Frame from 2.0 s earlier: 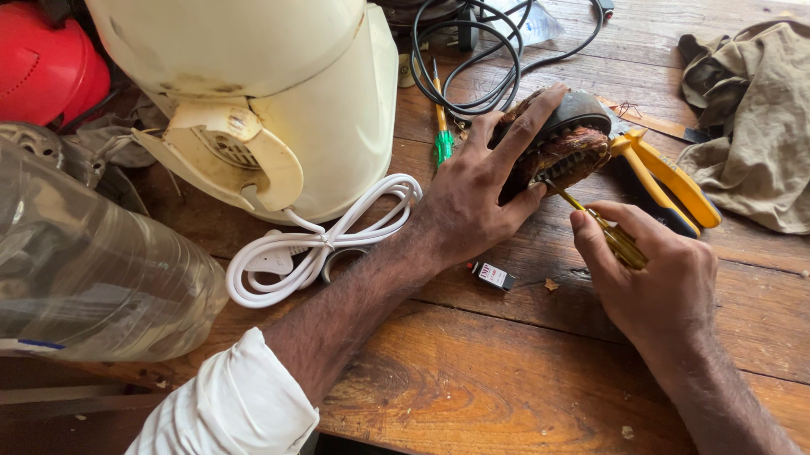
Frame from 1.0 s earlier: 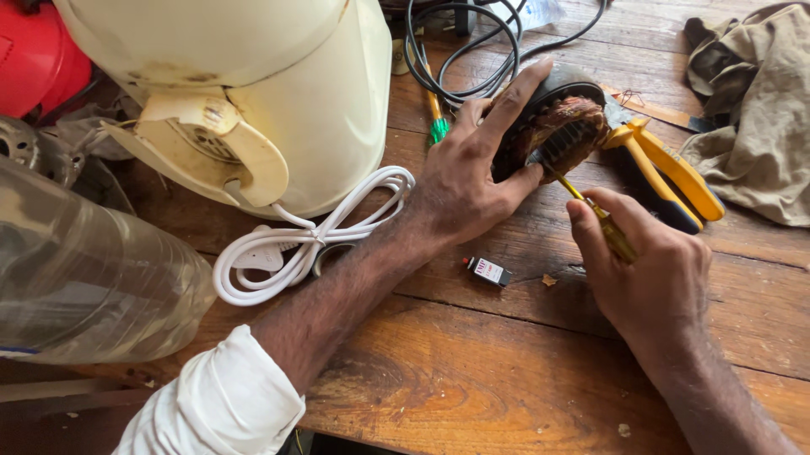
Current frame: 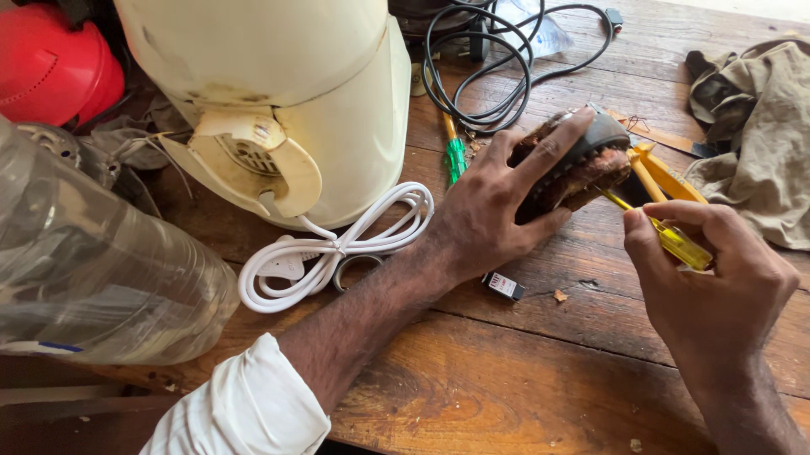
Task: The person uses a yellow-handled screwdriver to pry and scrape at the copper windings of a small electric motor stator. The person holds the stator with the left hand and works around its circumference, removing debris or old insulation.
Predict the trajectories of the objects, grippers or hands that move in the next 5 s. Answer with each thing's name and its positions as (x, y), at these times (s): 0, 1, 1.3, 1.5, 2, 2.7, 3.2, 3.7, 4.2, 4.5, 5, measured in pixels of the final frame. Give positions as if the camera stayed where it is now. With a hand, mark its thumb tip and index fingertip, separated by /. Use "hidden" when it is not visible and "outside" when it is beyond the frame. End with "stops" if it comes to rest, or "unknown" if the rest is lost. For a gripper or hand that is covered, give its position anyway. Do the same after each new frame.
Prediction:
motor stator with copper windings: (576, 158) (576, 156) (577, 154) (571, 152) (566, 151) (564, 150) (559, 149) (565, 156) (570, 162) stops
yellow-handled screwdriver: (656, 229) (643, 234) (634, 232) (626, 230) (620, 228) (619, 227) (637, 228) (646, 228) (644, 233) stops
left hand: (570, 218)/(575, 121) (578, 210)/(580, 119) (578, 200)/(578, 114) (568, 192)/(561, 107) (562, 188)/(550, 97) (558, 186)/(547, 94) (564, 192)/(544, 98) (557, 195)/(558, 105) (559, 209)/(571, 118) (556, 218)/(572, 116) (557, 221)/(566, 114)
right hand: (641, 212)/(660, 209) (634, 215)/(637, 217) (631, 220)/(623, 243) (626, 218)/(613, 243) (620, 219)/(608, 245) (617, 220)/(600, 245) (632, 216)/(639, 223) (640, 212)/(646, 221) (633, 214)/(640, 222) (640, 213)/(650, 219) (639, 216)/(652, 222)

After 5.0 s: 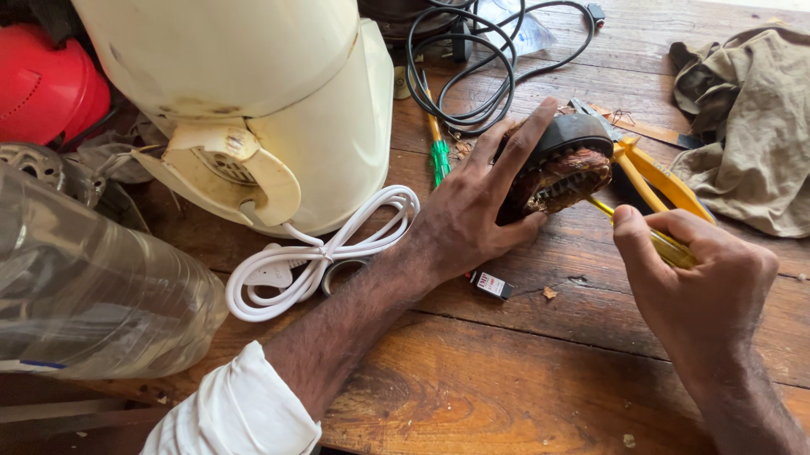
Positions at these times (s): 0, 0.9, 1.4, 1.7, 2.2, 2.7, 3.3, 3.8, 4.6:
motor stator with copper windings: (559, 162) (560, 156) (553, 153) (549, 151) (549, 154) (550, 151) (551, 153) (553, 155) (547, 151)
yellow-handled screwdriver: (638, 229) (623, 226) (603, 215) (599, 216) (601, 217) (600, 218) (608, 226) (599, 231) (584, 218)
left hand: (547, 218)/(548, 111) (567, 216)/(555, 114) (554, 199)/(539, 99) (550, 195)/(529, 94) (549, 198)/(534, 100) (550, 197)/(530, 95) (551, 201)/(535, 104) (552, 205)/(538, 101) (546, 197)/(528, 94)
right hand: (628, 209)/(642, 215) (618, 222)/(606, 242) (608, 216)/(587, 236) (607, 215)/(585, 238) (605, 218)/(589, 235) (616, 213)/(580, 238) (625, 211)/(578, 230) (615, 222)/(571, 246) (596, 221)/(564, 249)

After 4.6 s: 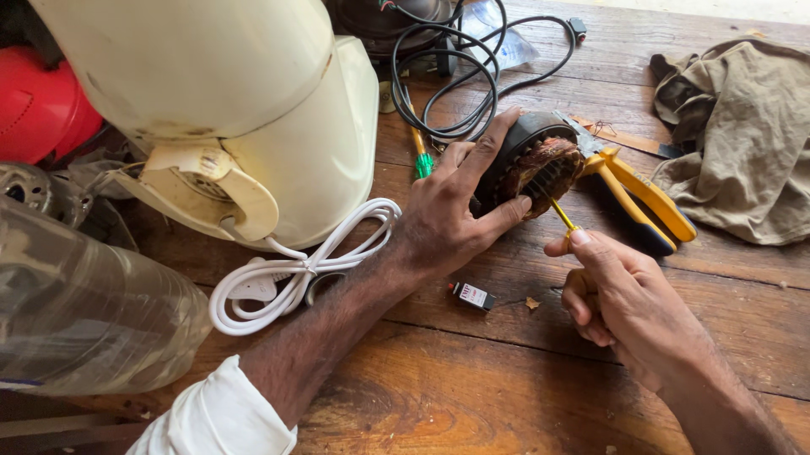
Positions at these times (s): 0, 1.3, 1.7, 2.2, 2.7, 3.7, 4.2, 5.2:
motor stator with copper windings: (530, 162) (537, 162) (545, 170) (553, 173) (561, 162) (542, 162) stops
yellow-handled screwdriver: (570, 227) (619, 226) (639, 221) (700, 194) (644, 225) (604, 228) (590, 236) (579, 241)
left hand: (530, 207)/(510, 106) (538, 210)/(518, 113) (534, 198)/(532, 123) (525, 185)/(519, 129) (530, 204)/(533, 140) (535, 210)/(518, 116) (539, 219)/(532, 126) (540, 222)/(538, 128)
right hand: (581, 231)/(551, 258) (604, 228)/(633, 202) (629, 222)/(656, 200) (680, 198)/(711, 173) (634, 220)/(634, 199) (595, 239)/(609, 214) (579, 249)/(590, 222) (567, 258)/(567, 231)

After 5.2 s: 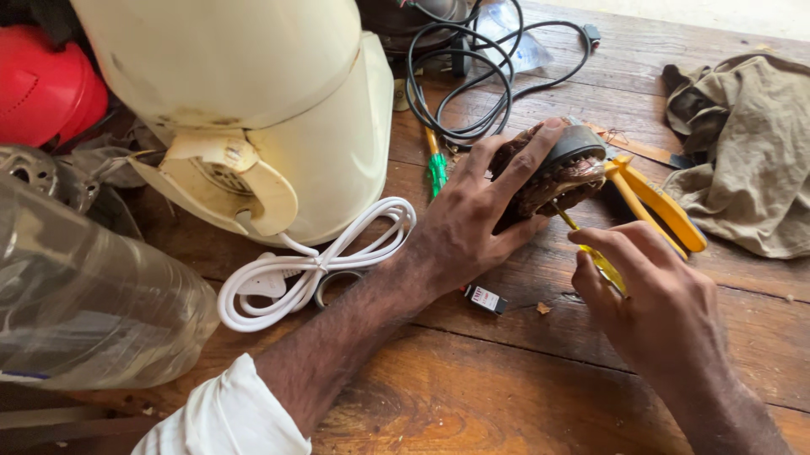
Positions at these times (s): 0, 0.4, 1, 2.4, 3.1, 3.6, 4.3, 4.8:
yellow-handled screwdriver: (587, 248) (578, 239) (572, 241) (596, 243) (592, 246) (582, 232) (607, 238) (656, 235)
left hand: (549, 227)/(554, 133) (541, 216)/(548, 124) (537, 215)/(544, 122) (545, 220)/(553, 128) (538, 219)/(545, 123) (534, 207)/(540, 115) (532, 218)/(545, 124) (529, 186)/(495, 89)
right hand: (575, 264)/(575, 237) (570, 276)/(559, 253) (564, 275)/(555, 252) (583, 258)/(580, 228) (581, 264)/(571, 233) (575, 263)/(561, 235) (589, 245)/(603, 220) (641, 226)/(663, 221)

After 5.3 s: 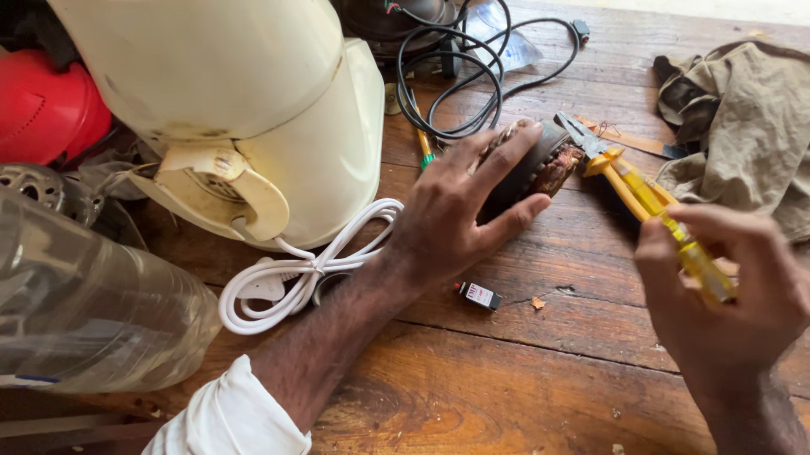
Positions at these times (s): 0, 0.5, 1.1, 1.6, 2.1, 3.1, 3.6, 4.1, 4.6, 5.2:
yellow-handled screwdriver: (678, 235) (588, 248) (566, 248) (563, 253) (561, 253) (557, 241) (558, 242) (570, 243) (563, 242) (589, 240)
left hand: (539, 204)/(530, 128) (528, 200)/(515, 118) (538, 234)/(514, 126) (538, 235)/(516, 127) (538, 235)/(514, 126) (537, 224)/(512, 120) (534, 223)/(505, 116) (538, 220)/(502, 113) (539, 217)/(501, 112) (541, 229)/(515, 124)
right hand: (656, 236)/(674, 225) (566, 256)/(582, 233) (554, 260)/(556, 236) (552, 266)/(542, 226) (554, 268)/(539, 228) (556, 266)/(538, 243) (553, 259)/(537, 242) (556, 250)/(540, 232) (555, 251)/(539, 235) (574, 245)/(587, 225)

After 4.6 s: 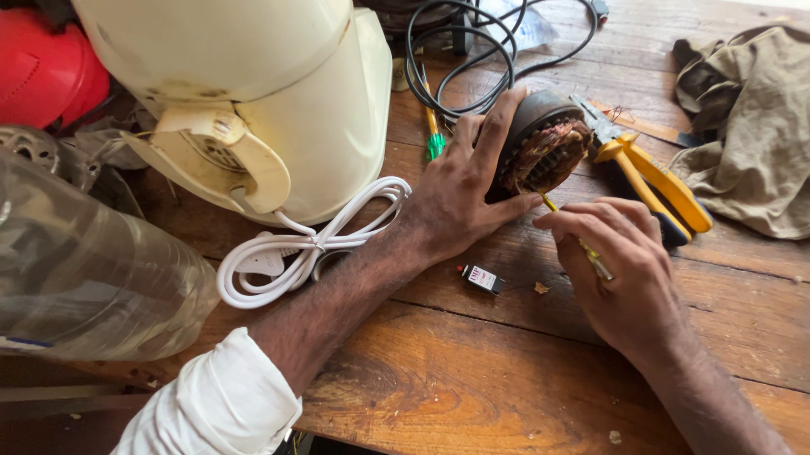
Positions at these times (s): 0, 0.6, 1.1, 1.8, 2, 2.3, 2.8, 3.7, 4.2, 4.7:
yellow-handled screwdriver: (570, 230) (596, 228) (609, 223) (633, 211) (629, 209) (625, 215) (622, 215) (612, 212) (605, 212) (602, 216)
left hand: (545, 204)/(512, 93) (546, 216)/(527, 106) (551, 216)/(535, 105) (561, 208)/(538, 105) (561, 207)/(539, 104) (562, 203)/(540, 104) (561, 203)/(540, 103) (552, 197)/(538, 100) (548, 192)/(529, 94) (550, 190)/(530, 93)
right hand: (560, 239)/(545, 221) (580, 233)/(595, 213) (592, 223)/(610, 203) (623, 220)/(652, 213) (620, 214)/(652, 210) (618, 212)/(649, 217) (613, 209)/(645, 215) (602, 213)/(611, 199) (593, 217)/(607, 201) (588, 223)/(603, 203)

